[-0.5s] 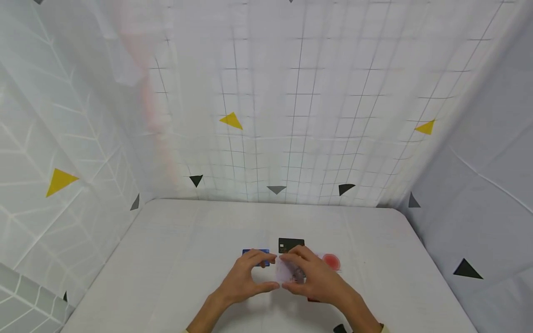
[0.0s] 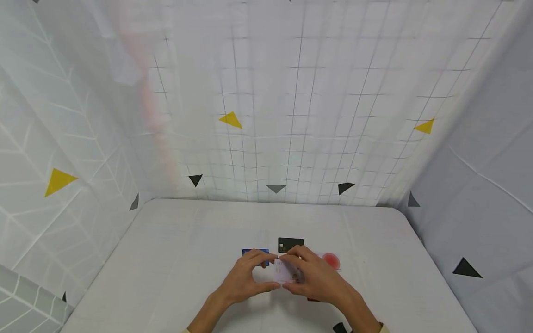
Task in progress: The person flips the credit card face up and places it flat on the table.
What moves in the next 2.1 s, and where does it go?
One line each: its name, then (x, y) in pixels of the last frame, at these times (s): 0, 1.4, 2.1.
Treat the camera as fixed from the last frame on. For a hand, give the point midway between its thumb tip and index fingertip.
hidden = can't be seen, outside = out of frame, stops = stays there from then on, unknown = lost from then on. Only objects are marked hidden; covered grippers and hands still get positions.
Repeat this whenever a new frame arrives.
pale pink floral credit card: (289, 271) (283, 279) (283, 288)
left hand: (283, 273) (276, 280) (276, 289)
right hand: (285, 274) (294, 282) (292, 291)

